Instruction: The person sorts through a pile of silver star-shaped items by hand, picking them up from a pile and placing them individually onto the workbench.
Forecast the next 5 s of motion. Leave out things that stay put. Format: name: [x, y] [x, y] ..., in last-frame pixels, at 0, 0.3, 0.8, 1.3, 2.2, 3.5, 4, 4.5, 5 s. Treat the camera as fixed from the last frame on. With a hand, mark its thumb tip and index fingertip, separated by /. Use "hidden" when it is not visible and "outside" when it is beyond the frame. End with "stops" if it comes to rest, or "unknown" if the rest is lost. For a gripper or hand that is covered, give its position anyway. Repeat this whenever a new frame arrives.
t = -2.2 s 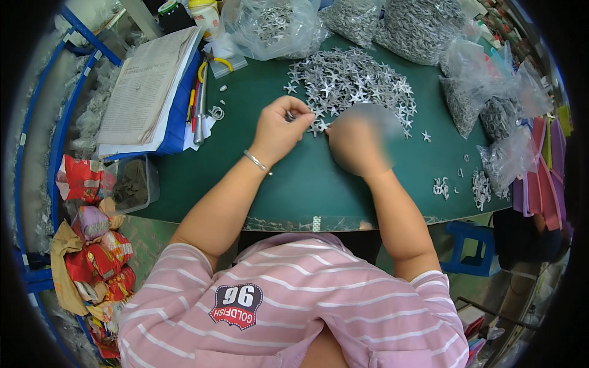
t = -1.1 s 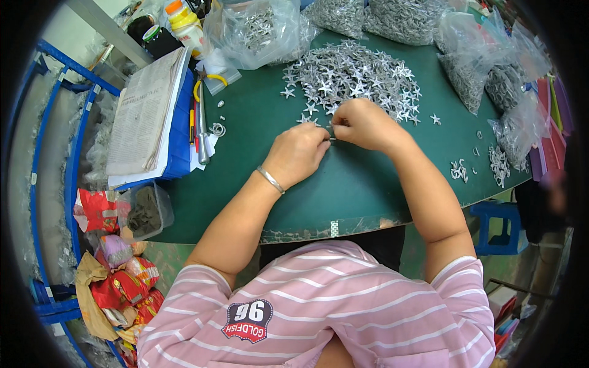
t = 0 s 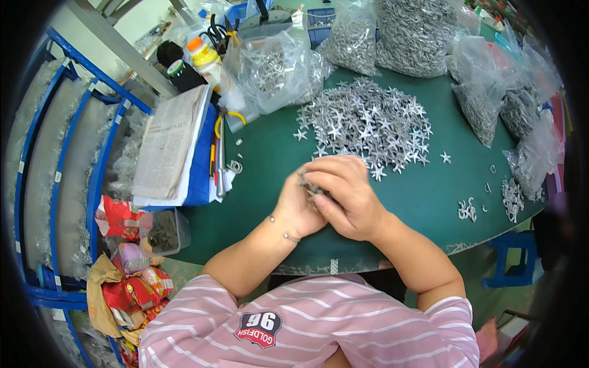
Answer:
handful of silver stars: [313, 190] [263, 62] hidden hidden hidden hidden hidden hidden hidden
left hand: [310, 155]/[327, 150] [253, 41]/[257, 43] [305, 163]/[311, 156] [324, 188]/[325, 174] [310, 167]/[315, 163] [344, 208]/[343, 195] [330, 186]/[331, 186] [231, 270]/[240, 286] [202, 339]/[217, 340]
right hand: [319, 194]/[313, 178] [359, 155]/[356, 143] [345, 179]/[330, 172] [345, 173]/[343, 173] [347, 214]/[347, 207] [385, 166]/[384, 156] [379, 185]/[366, 176] [379, 185]/[374, 179] [381, 188]/[382, 187]

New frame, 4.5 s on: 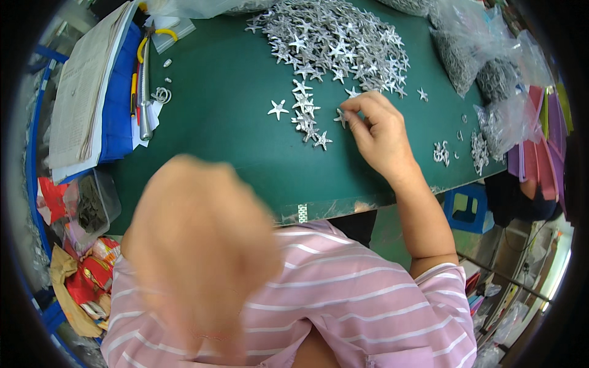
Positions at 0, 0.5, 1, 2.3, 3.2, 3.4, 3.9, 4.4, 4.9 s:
silver star: [352, 94] [352, 94] [352, 94] [331, 104] hidden hidden hidden hidden hidden
left hand: [185, 297]/[209, 310] outside [319, 300]/[314, 292] [271, 58]/[269, 61] [304, 124]/[296, 115] [302, 125]/[298, 119] [281, 88]/[272, 85] [286, 97]/[277, 93] [284, 94]/[283, 89]
right hand: [353, 114]/[348, 106] [354, 117]/[354, 116] [376, 90]/[370, 91] [338, 98]/[347, 102] [328, 122]/[323, 111] [331, 126]/[330, 111] [330, 113]/[335, 111] [316, 107]/[307, 97] [320, 105]/[319, 96]

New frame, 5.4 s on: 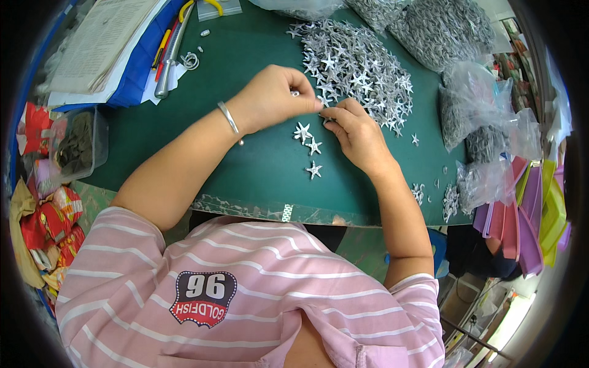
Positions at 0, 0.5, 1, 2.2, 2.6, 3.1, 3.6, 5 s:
handful of silver stars: [294, 93] [289, 93] [283, 93] [282, 89] hidden hidden hidden hidden
left hand: [314, 104]/[306, 98] [303, 141]/[306, 135] [311, 78]/[305, 84] [303, 62]/[305, 75] [305, 173]/[314, 162] [299, 119]/[296, 111] [308, 125]/[302, 124] [306, 88]/[305, 81]
right hand: [329, 126]/[326, 114] [342, 113]/[340, 107] [360, 94]/[349, 94] [335, 122]/[336, 116] [385, 104]/[377, 105] [327, 111]/[330, 102] [326, 123]/[331, 114] [331, 173]/[333, 161]

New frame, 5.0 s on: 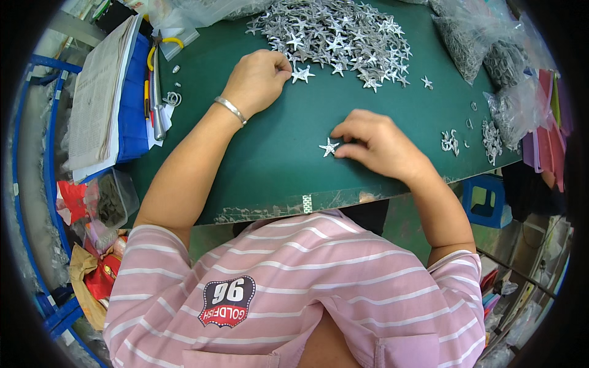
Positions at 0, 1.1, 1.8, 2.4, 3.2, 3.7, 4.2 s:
handful of silver stars: hidden hidden [279, 119] [257, 129] outside hidden hidden
silver star: [329, 147] [330, 163] [330, 163] hidden hidden hidden hidden
left hand: [289, 74]/[286, 69] [279, 113]/[266, 113] [284, 86]/[302, 97] [247, 101]/[268, 102] outside [285, 103]/[288, 93] [290, 115]/[292, 108]
right hand: [342, 149]/[340, 137] [334, 104]/[328, 98] [324, 92]/[329, 89] [329, 156]/[331, 147] [318, 98]/[312, 74] [344, 138]/[339, 114] [326, 97]/[325, 89]

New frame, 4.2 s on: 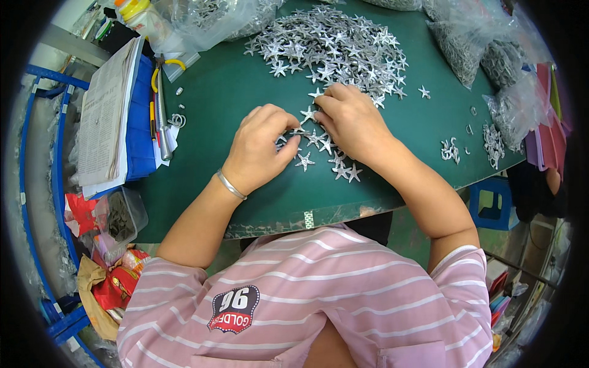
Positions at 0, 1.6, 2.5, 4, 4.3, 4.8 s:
handful of silver stars: hidden hidden hidden [408, 158] [392, 155] [400, 162]
silver star: hidden [390, 150] [382, 141] hidden hidden hidden
left hand: [291, 134]/[292, 128] [303, 161]/[308, 150] [328, 168]/[331, 157] [318, 160]/[319, 154] [317, 140]/[317, 129] [341, 159]/[337, 154]
right hand: [325, 115]/[324, 108] [411, 146]/[414, 141] [392, 148]/[393, 147] [403, 143]/[399, 141] [373, 153]/[376, 149] [386, 140]/[383, 138]

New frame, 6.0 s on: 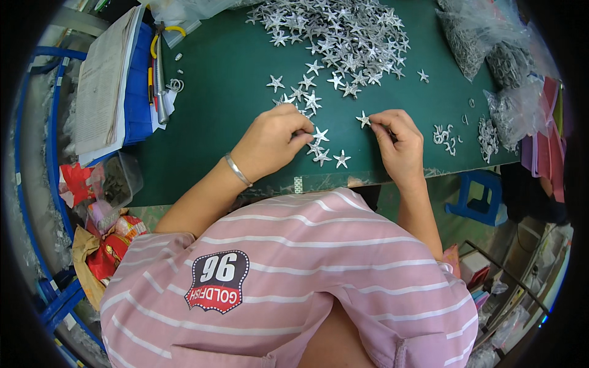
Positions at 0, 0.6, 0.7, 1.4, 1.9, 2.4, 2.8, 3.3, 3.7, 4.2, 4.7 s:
handful of silver stars: hidden [271, 130] [266, 119] hidden hidden [276, 131] [302, 156] [225, 91] [272, 79] [253, 86] [264, 92]
handful of silver stars: [392, 135] hidden hidden hidden hidden hidden [372, 146] hidden hidden hidden hidden
left hand: [308, 136]/[308, 130] [284, 114]/[283, 116] [296, 127]/[291, 125] [302, 149]/[305, 147] [294, 147]/[295, 142] [295, 144]/[290, 132] [316, 166]/[311, 160] [253, 87]/[257, 94] [280, 85]/[275, 76] [267, 89]/[263, 82] [276, 99]/[266, 94]
right hand: [375, 124]/[375, 118] [381, 125]/[379, 119] [376, 126]/[371, 120] [341, 119]/[346, 115] [358, 120]/[360, 115] [360, 139]/[364, 138] [353, 144]/[356, 143] [316, 95]/[324, 97] [324, 87]/[318, 80] [316, 87]/[307, 78] [333, 100]/[324, 91]

